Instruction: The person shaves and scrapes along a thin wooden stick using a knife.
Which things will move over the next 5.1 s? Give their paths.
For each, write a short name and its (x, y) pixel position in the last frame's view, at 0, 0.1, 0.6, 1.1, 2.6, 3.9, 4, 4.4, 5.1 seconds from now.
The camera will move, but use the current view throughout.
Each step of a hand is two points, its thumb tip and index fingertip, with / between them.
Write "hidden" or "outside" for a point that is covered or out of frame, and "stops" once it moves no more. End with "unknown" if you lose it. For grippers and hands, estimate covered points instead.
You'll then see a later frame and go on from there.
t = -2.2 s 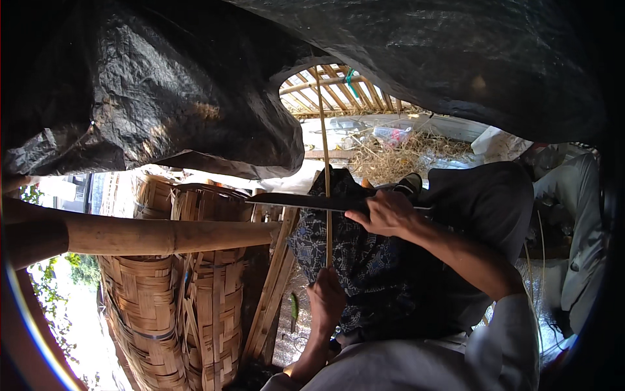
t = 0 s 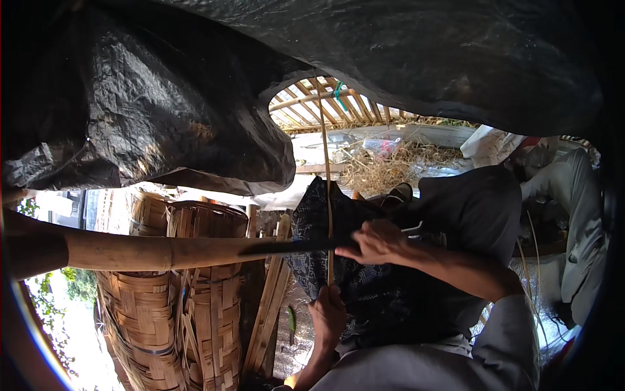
long dark-bladed knife: (317, 245) (319, 249) (309, 268) (305, 197) (301, 242) (299, 250) (299, 252) (295, 241) (301, 244)
thin wooden stick: (328, 191) (326, 193) (307, 193) (319, 208) (318, 220) (317, 231) (316, 232) (313, 247) (314, 229)
left hand: (335, 287)/(335, 295) (332, 291)/(333, 299) (320, 285)/(322, 292) (340, 303)/(342, 310) (329, 246)/(326, 258) (322, 251)/(322, 259) (320, 252)/(321, 263) (318, 270)/(321, 290) (315, 254)/(320, 257)
right hand: (341, 254)/(372, 245) (341, 254)/(372, 241) (334, 275)/(363, 255) (325, 206)/(358, 206) (326, 250)/(348, 234) (319, 256)/(345, 242) (318, 258)/(345, 244) (311, 248)/(338, 236) (319, 251)/(342, 237)

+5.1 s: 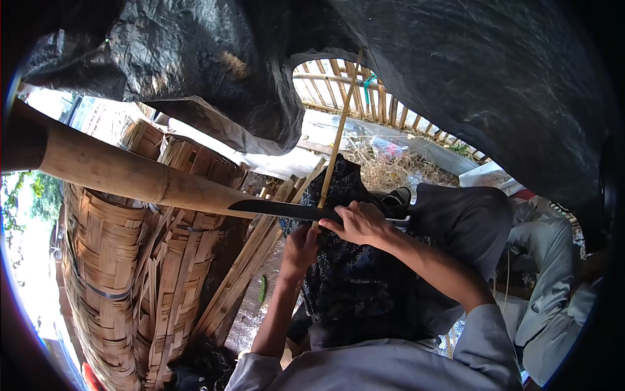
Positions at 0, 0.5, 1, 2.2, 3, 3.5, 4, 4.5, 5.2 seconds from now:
long dark-bladed knife: (305, 212) (305, 213) (304, 214) (313, 211) (308, 212) (308, 234) (306, 223) (309, 189) (321, 200)
thin wooden stick: (321, 201) (318, 200) (319, 205) (327, 198) (342, 199) (322, 199) (317, 213) (312, 223) (338, 215)
left hand: (316, 226)/(318, 231) (311, 233)/(309, 232) (319, 232)/(316, 228) (325, 229)/(323, 230) (331, 248)/(330, 254) (318, 259)/(319, 265) (317, 277)/(317, 279) (310, 322)/(307, 317) (332, 260)/(332, 262)
right hand: (323, 224)/(345, 217) (321, 226)/(343, 220) (321, 225)/(344, 221) (327, 225)/(354, 221) (330, 223)/(348, 226) (323, 248)/(351, 242) (320, 237)/(347, 231) (328, 210)/(354, 213) (336, 213)/(362, 216)

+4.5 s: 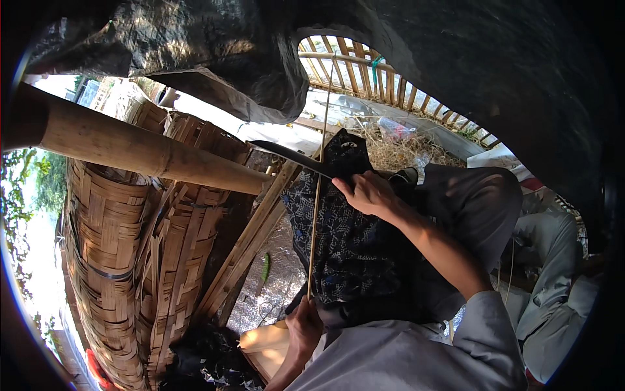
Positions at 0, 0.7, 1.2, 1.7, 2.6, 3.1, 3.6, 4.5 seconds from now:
long dark-bladed knife: (314, 165) (326, 176) (314, 207) (309, 212) (310, 205) (340, 149) (352, 140) (324, 223)
thin wooden stick: (316, 200) (343, 192) (327, 177) (316, 187) (325, 182) (318, 194) (322, 175) (328, 180)
left hand: (313, 303)/(310, 297) (336, 239)/(336, 240) (326, 221)/(328, 220) (317, 248)/(319, 249) (317, 227)/(319, 225) (300, 280)/(300, 280) (322, 233)/(319, 230) (327, 231)/(330, 242)
right hand: (334, 187)/(359, 190) (341, 190)/(367, 194) (332, 218)/(357, 216) (322, 222)/(347, 213) (328, 216)/(354, 212) (356, 165)/(369, 181) (368, 163)/(382, 194) (335, 236)/(359, 222)

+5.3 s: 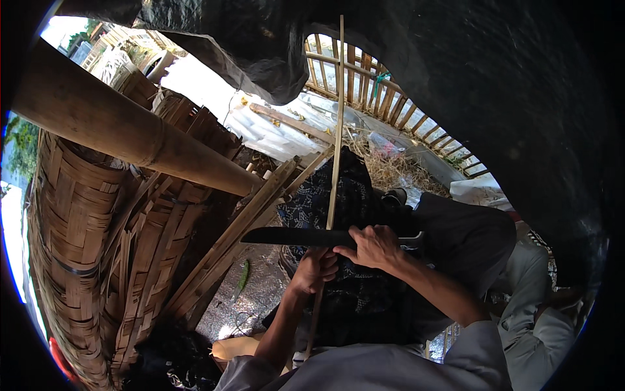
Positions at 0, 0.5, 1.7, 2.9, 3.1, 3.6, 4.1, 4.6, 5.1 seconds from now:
long dark-bladed knife: (324, 238) (328, 241) (333, 224) (343, 208) (341, 236) (342, 218) (354, 170) (372, 177) (370, 221)
thin wooden stick: (333, 195) (336, 199) (338, 197) (341, 198) (341, 200) (341, 199) (359, 228) (353, 208) (302, 181)
left hand: (327, 241)/(321, 259) (328, 241)/(327, 257) (331, 240)/(330, 255) (332, 246)/(329, 261) (332, 247)/(329, 262) (337, 243)/(335, 259) (349, 276)/(346, 289) (332, 269)/(343, 281) (303, 267)/(306, 267)
right hand: (336, 248)/(358, 235) (341, 257)/(363, 242) (348, 235)/(369, 222) (357, 223)/(378, 218) (358, 242)/(375, 232) (358, 233)/(377, 228) (367, 188)/(385, 199) (385, 217)/(398, 226) (386, 247)/(389, 241)

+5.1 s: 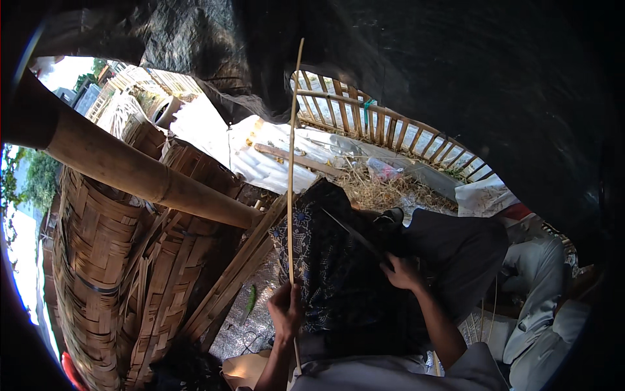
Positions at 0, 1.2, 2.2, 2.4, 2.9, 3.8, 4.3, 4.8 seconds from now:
long dark-bladed knife: (363, 241) hidden (380, 269) (390, 246) (396, 249) (339, 258) (307, 230) (309, 247)
thin wooden stick: (290, 210) (277, 219) (311, 244) (309, 245) (321, 244) (338, 245) (317, 213) (318, 198)
left hand: (296, 286)/(300, 286) (273, 250)/(274, 245) (315, 302)/(313, 295) (312, 300)/(309, 288) (323, 293)/(318, 287) (326, 286)/(336, 288) (314, 258)/(321, 259) (317, 258)/(322, 260)
right hand: (381, 264)/(385, 258) (385, 304)/(395, 281) (382, 322)/(397, 293) (388, 324)/(408, 290) (392, 315)/(400, 317) (377, 294)/(390, 288) (351, 251)/(362, 233) (343, 262)/(357, 248)

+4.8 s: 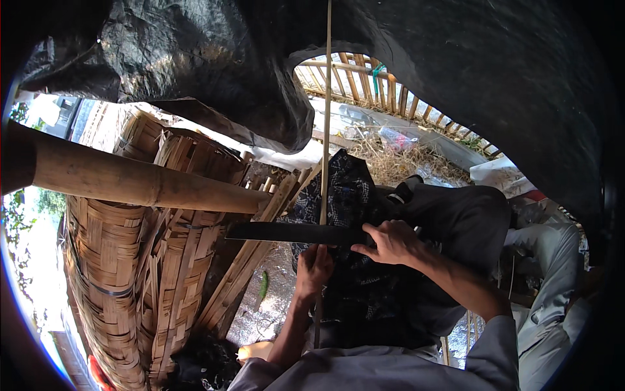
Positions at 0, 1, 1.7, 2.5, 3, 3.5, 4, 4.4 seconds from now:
long dark-bladed knife: (317, 235) (321, 216) (319, 230) (321, 245) (326, 204) (322, 256) (313, 231) (315, 234)
thin wooden stick: (325, 181) (330, 187) (330, 189) (329, 209) (331, 214) (337, 196) (320, 183) (321, 196)
left hand: (327, 247)/(332, 247) (320, 266)/(328, 272) (320, 258)/(326, 270) (317, 277)/(319, 291) (317, 280)/(321, 295) (320, 261)/(326, 268) (316, 243)/(318, 249) (320, 250)/(322, 249)
right hand: (354, 250)/(369, 233) (357, 238)/(366, 222) (355, 247)/(368, 236) (355, 252)/(367, 234) (359, 220)/(375, 212) (355, 261)/(369, 243) (346, 239)/(363, 223) (347, 244)/(367, 229)

